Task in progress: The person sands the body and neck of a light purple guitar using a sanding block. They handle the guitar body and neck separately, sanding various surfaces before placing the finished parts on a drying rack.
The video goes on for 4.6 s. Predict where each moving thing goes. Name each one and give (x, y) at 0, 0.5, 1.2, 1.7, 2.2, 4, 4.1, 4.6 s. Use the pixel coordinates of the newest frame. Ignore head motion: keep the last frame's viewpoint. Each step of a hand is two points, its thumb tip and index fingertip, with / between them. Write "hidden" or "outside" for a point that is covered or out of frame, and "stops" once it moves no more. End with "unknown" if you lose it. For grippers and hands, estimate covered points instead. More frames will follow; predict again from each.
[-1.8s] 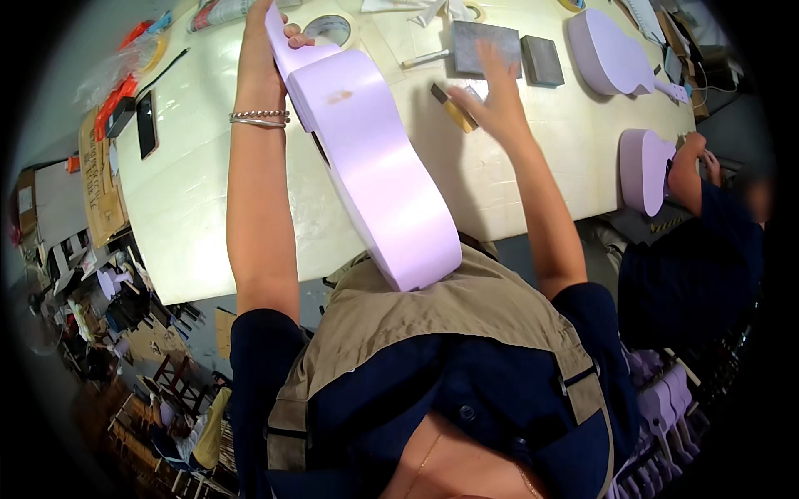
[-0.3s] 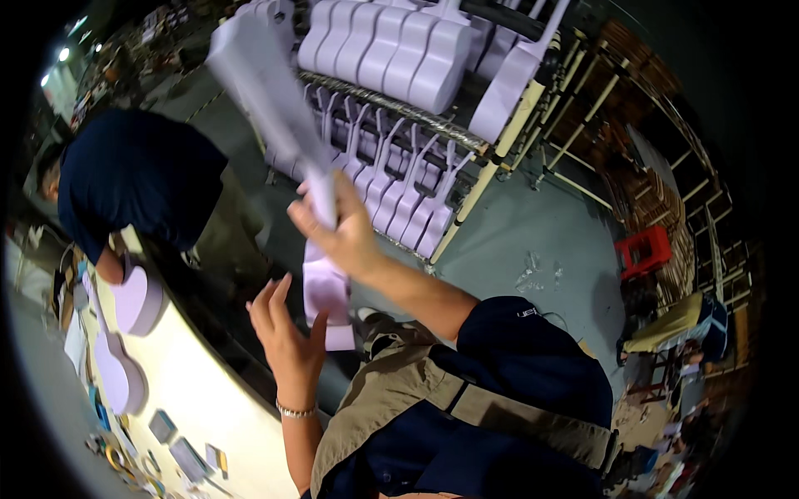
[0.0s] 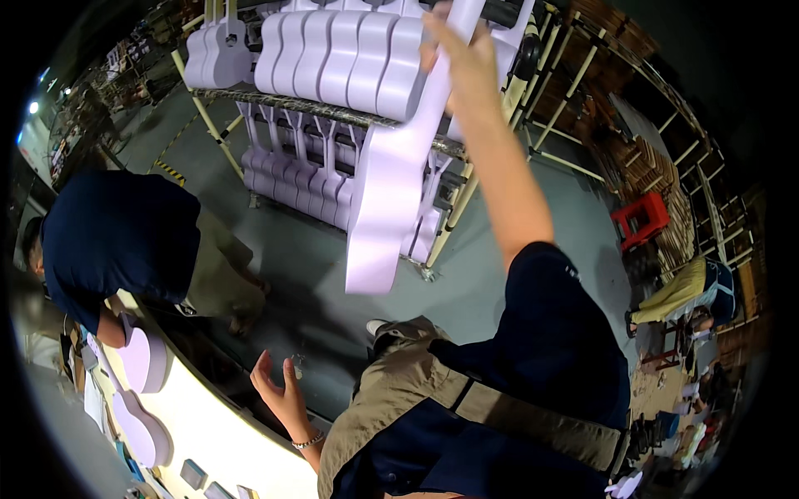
light purple guitar: (387, 193) (449, 99) (465, 75) (453, 100) (453, 100) hidden hidden hidden
light purple guitar: (401, 70) (401, 70) (401, 70) (420, 70) (361, 121) (342, 479) (340, 482) (331, 475)
left hand: (287, 360)/(265, 353) (295, 325)/(280, 320) (306, 308)/(292, 304) (310, 330)/(297, 329) (288, 358)/(273, 354) outside outside outside
right hand: (423, 17)/(437, 17) outside outside outside outside (240, 472)/(270, 481) (237, 476)/(268, 486) (236, 455)/(268, 469)

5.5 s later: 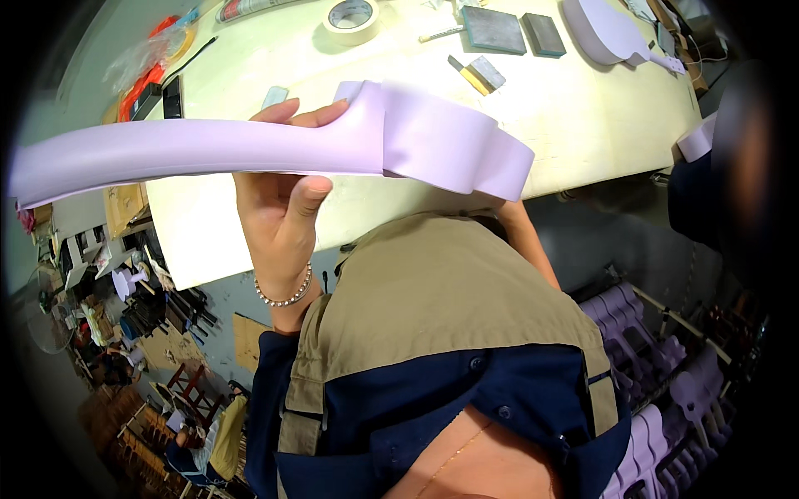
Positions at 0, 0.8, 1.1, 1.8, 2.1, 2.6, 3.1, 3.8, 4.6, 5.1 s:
light purple guitar: (431, 141) (381, 147) (370, 153) (289, 176) (349, 141) (359, 166) (390, 134) (360, 130) (368, 131) (368, 131)
left hand: (331, 180)/(288, 101) (202, 168)/(199, 151) (206, 173)/(214, 157) (198, 193)/(210, 176) (181, 181)/(194, 165) (184, 167)/(186, 151) (274, 137)/(264, 53) (204, 147)/(223, 129) (202, 158)/(226, 135) (202, 161)/(223, 136)
right hand: (467, 166)/(477, 137) (469, 194)/(495, 145) (465, 199)/(500, 137) (431, 179)/(426, 108) (434, 165)/(460, 83) (431, 173)/(468, 101) (444, 163)/(475, 95) (509, 134)/(471, 113) (521, 138)/(477, 117) (459, 161)/(473, 111)

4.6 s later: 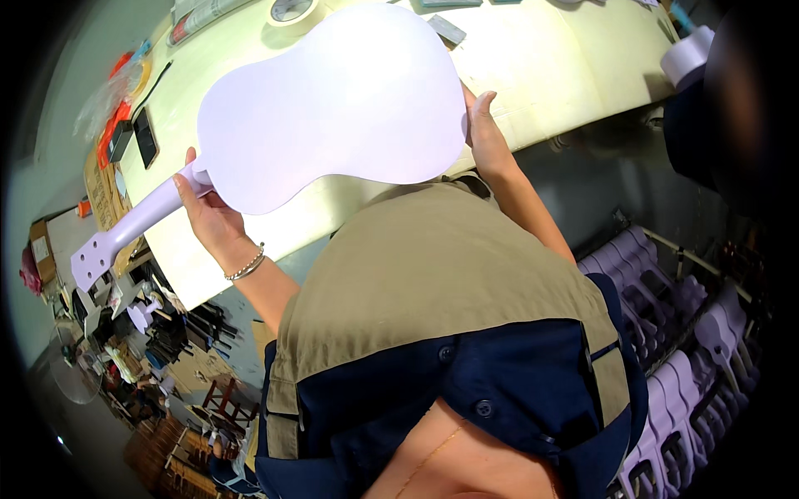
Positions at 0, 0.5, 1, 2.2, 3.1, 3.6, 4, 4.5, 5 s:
light purple guitar: (327, 115) (326, 115) (321, 119) (328, 126) (325, 128) (324, 129) (325, 129) (333, 135) (335, 129)
left hand: (174, 181)/(194, 152) (174, 184)/(192, 155) (176, 184)/(192, 154) (213, 190)/(226, 172) (212, 189)/(225, 170) (209, 189)/(223, 170) (213, 191)/(226, 172) (220, 195)/(234, 178) (230, 192)/(242, 178)
right hand: (488, 88)/(441, 76) (424, 124)/(433, 71) (433, 119)/(436, 74) (405, 131)/(411, 126) (385, 122)/(390, 115) (368, 121)/(372, 113) (371, 147)/(357, 115) (459, 11)/outside (414, 6)/outside

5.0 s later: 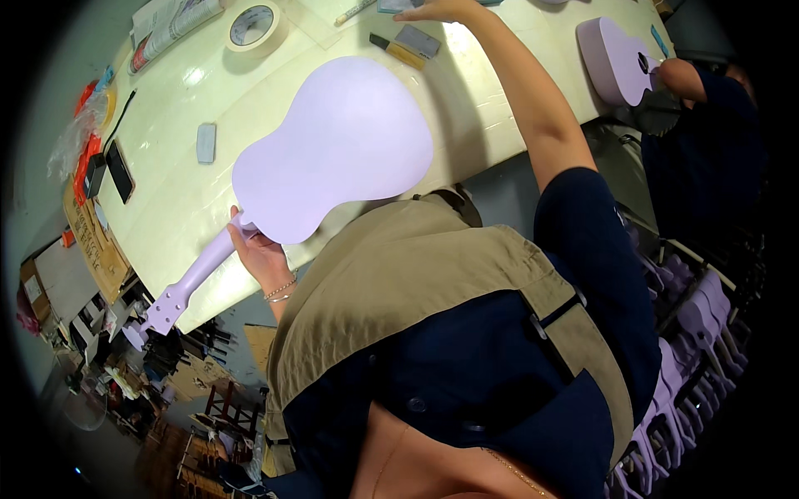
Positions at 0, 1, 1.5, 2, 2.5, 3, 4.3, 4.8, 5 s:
light purple guitar: (327, 150) (348, 131) (326, 152) (338, 147) (314, 145) (318, 146) (324, 145) (329, 148) (334, 150)
large gray sanding pad: (406, 4) (318, 187) (387, 106) (355, 172) (421, 123) (449, 177) (487, 86) (485, 92) (485, 92)
small gray sanding block: (418, 41) (418, 41) (418, 41) (418, 41) (418, 41) (418, 41) (418, 41) (412, 40) (449, 51)
left hand: (226, 228)/(234, 209) (235, 237)/(237, 216) (230, 241)/(231, 220) (228, 242)/(229, 220) (224, 230)/(226, 207) (227, 227)/(232, 209) (237, 226)/(243, 209) (246, 227)/(255, 209) (252, 235)/(262, 219)
right hand: (407, 15)/outside (312, 254)/(275, 167) (337, 147)/(335, 77) (337, 207)/(324, 122) (386, 176)/(388, 92) (455, 191)/(439, 144) (479, 97)/(483, 61) (412, 52)/(420, 33) (431, 64)/(439, 43)

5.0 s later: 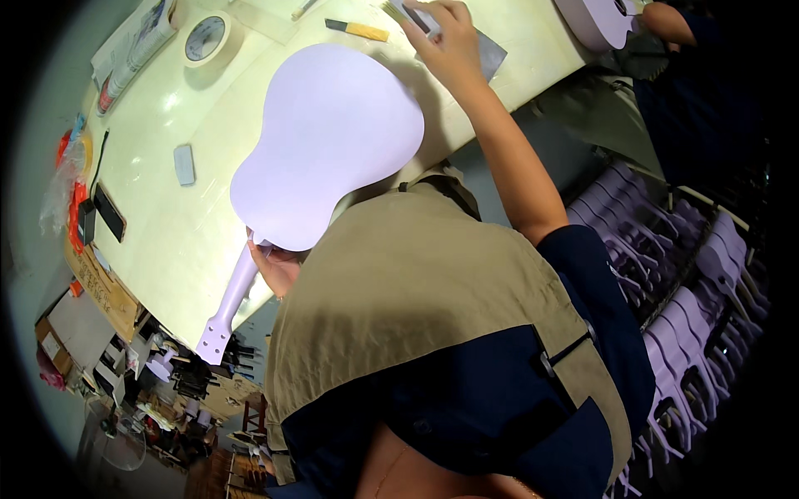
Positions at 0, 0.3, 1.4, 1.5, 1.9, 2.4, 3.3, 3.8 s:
small gray sanding block: (416, 17) (417, 127) (409, 139) (414, 143) (352, 153) (344, 123) (345, 121) (399, 103)
left hand: (248, 245)/(257, 226) (247, 243)/(258, 224) (249, 242)/(259, 222) (250, 240)/(259, 220) (245, 247)/(246, 228) (242, 252)/(241, 234) stops
right hand: (400, 36)/(404, 12) (414, 150)/(402, 123) (418, 152)/(409, 120) (418, 164)/(403, 130) (368, 171)/(345, 132) (347, 157)/(324, 119) (351, 149)/(331, 112) (388, 149)/(372, 112)

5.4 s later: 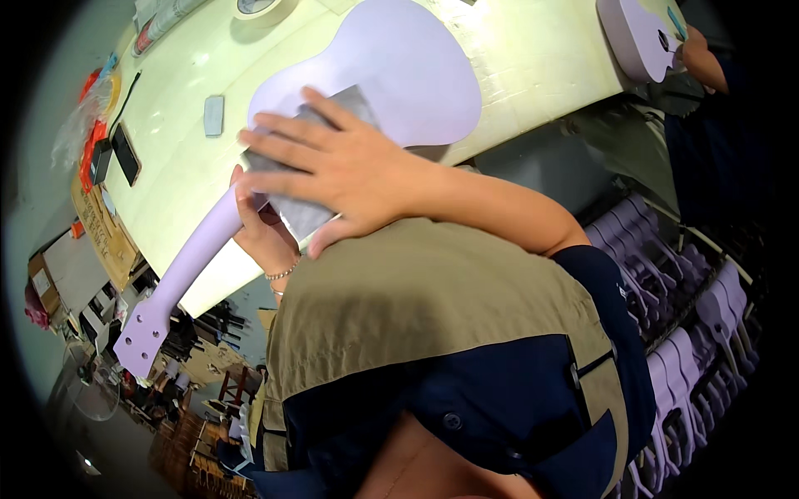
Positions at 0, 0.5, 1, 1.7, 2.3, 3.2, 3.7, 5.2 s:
light purple guitar: (362, 94) (337, 107) (358, 102) (380, 123) (412, 90) (406, 97) (406, 97) (194, 252)
large gray sanding pad: (312, 160) (339, 112) (512, 27) stops
left hand: (236, 192)/(238, 173) (228, 182)/(230, 168) (202, 190)/(214, 156) (229, 196)/(218, 164) (212, 176)/(215, 122) (200, 193)/(216, 125) (154, 216)/(180, 146) (98, 203)/(67, 179)
right hand: (322, 212)/(274, 138) (336, 158)/(309, 70) (485, 65)/(480, 37) (490, 81)/(475, 50) (510, 58)/(483, 43) (517, 56)/(473, 49) (517, 68)/(468, 67) (457, 67)/(411, 92)

